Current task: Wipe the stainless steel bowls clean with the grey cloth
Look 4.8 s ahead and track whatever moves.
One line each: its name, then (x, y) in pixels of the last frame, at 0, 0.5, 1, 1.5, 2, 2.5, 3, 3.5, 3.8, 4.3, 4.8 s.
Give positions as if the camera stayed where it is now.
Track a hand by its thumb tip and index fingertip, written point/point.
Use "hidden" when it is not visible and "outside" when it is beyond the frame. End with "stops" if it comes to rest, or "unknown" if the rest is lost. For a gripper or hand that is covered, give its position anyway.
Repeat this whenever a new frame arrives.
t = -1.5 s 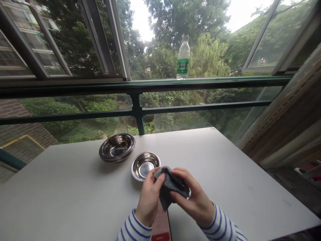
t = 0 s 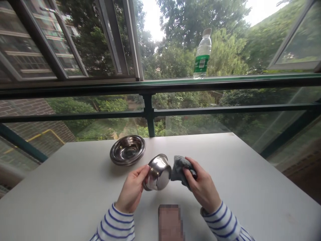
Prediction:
small stainless steel bowl: (158, 173) (163, 171) (162, 171) (160, 170) (160, 170) (160, 170) (160, 157) (159, 163) (159, 165) (156, 166) (154, 165)
grey cloth: (181, 169) (168, 167) (168, 168) (167, 172) (165, 173) (163, 178) (162, 162) (162, 172) stops
left hand: (152, 166)/(156, 174) (156, 174)/(161, 169) (158, 178)/(161, 171) (155, 179)/(159, 171) (154, 181)/(158, 172) (154, 181)/(157, 172) (157, 164)/(159, 154) (152, 175)/(154, 165) (152, 178)/(154, 168) (150, 181)/(153, 171) (147, 175)/(149, 168)
right hand: (186, 169)/(184, 158) (163, 185)/(158, 169) (165, 182)/(159, 168) (165, 194)/(160, 173) (164, 189)/(158, 175) (164, 187)/(160, 170) (164, 168)/(160, 154) (162, 178)/(157, 166) (162, 176)/(157, 163) (159, 182)/(152, 169) (156, 191)/(149, 178)

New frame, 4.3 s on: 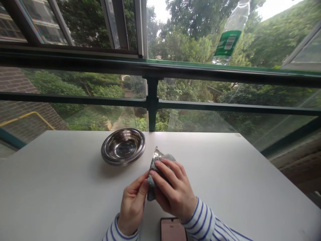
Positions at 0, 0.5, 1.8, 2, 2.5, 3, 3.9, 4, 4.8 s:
left hand: (149, 183)/(152, 171) (146, 177)/(148, 168) (148, 179)/(150, 168) (150, 181)/(152, 170) (145, 174)/(147, 164) (151, 180)/(152, 169) (151, 180)/(151, 169) (151, 181)/(151, 169) (151, 183)/(153, 170)
right hand: (159, 186)/(153, 171) (155, 195)/(148, 180) (159, 190)/(151, 175) (165, 179)/(158, 163) (154, 198)/(146, 186) (162, 185)/(155, 167) (161, 186)/(154, 168) (160, 189)/(152, 171) (163, 191)/(153, 175)

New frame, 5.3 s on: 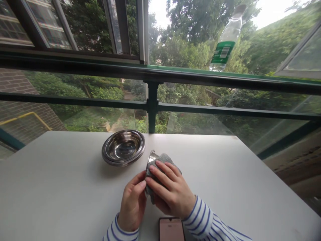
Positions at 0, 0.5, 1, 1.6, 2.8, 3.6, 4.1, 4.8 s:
small stainless steel bowl: (154, 171) (155, 171) (157, 171) (163, 173) (157, 171) (153, 170) (156, 170) (163, 174)
left hand: (146, 179)/(149, 169) (151, 180)/(154, 170) (152, 185)/(156, 174) (157, 189)/(163, 177) (150, 182)/(153, 170) (148, 178)/(150, 169) (151, 183)/(153, 171) (156, 189)/(161, 177)
right hand: (157, 196)/(146, 181) (163, 184)/(157, 164) (166, 185)/(158, 167) (169, 178)/(162, 163) (161, 189)/(153, 171) (157, 199)/(148, 184) (163, 186)/(156, 169) (169, 178)/(161, 163)

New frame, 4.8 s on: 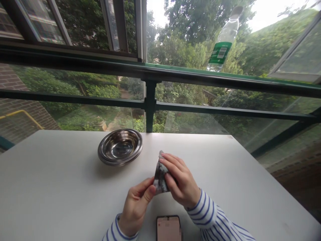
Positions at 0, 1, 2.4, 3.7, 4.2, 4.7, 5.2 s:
small stainless steel bowl: (160, 173) (154, 170) (157, 170) (161, 171) (153, 171) (153, 170) (159, 172)
left hand: (153, 188)/(158, 176) (149, 181)/(151, 169) (151, 184)/(154, 171) (155, 188)/(159, 175) (146, 181)/(148, 171) (148, 179)/(150, 169) (152, 185)/(155, 172)
right hand: (167, 177)/(159, 162) (159, 183)/(153, 164) (164, 179)/(158, 160) (166, 171)/(161, 155) (155, 193)/(147, 179) (159, 186)/(153, 169) (164, 180)/(157, 163)

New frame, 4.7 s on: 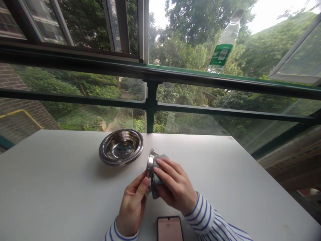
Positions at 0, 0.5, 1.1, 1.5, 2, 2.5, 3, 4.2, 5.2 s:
small stainless steel bowl: (153, 171) (159, 172) (162, 171) (163, 172) (162, 171) (156, 171) (155, 170) (157, 170) (153, 176)
grey cloth: (160, 174) (162, 174) (167, 173) (170, 171) (168, 172) (161, 172) (161, 172) (163, 173) (159, 176)
left hand: (148, 180)/(151, 170) (153, 186)/(155, 172) (156, 189)/(160, 177) (155, 191)/(159, 178) (155, 188)/(158, 175) (149, 182)/(151, 173) (151, 182)/(152, 170) (151, 183)/(154, 171) (147, 180)/(151, 170)
right hand: (160, 186)/(154, 169) (164, 180)/(158, 163) (168, 174)/(163, 158) (169, 171)/(164, 154) (168, 171)/(163, 154) (156, 193)/(150, 176) (158, 191)/(152, 173) (164, 180)/(158, 163) (157, 189)/(150, 173)

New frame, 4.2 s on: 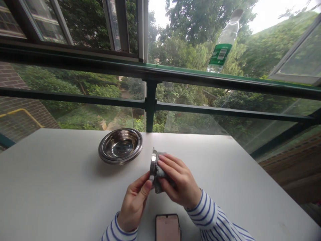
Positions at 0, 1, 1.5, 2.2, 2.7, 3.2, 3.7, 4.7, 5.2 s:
small stainless steel bowl: (156, 169) (152, 174) (159, 172) (158, 172) (158, 174) (157, 174) (156, 171) stops
left hand: (150, 182)/(153, 170) (146, 179)/(150, 168) (153, 185)/(156, 172) (151, 185)/(154, 170) (151, 185)/(155, 171) (151, 183)/(154, 169) (154, 187)/(157, 173) (152, 182)/(155, 170) (152, 183)/(155, 170)
right hand: (163, 179)/(157, 162) (156, 188)/(149, 171) (164, 176)/(158, 162) (161, 184)/(154, 171) (163, 184)/(155, 171) (161, 183)/(153, 167) (163, 178)/(157, 161) (160, 186)/(153, 172) (159, 184)/(153, 170)

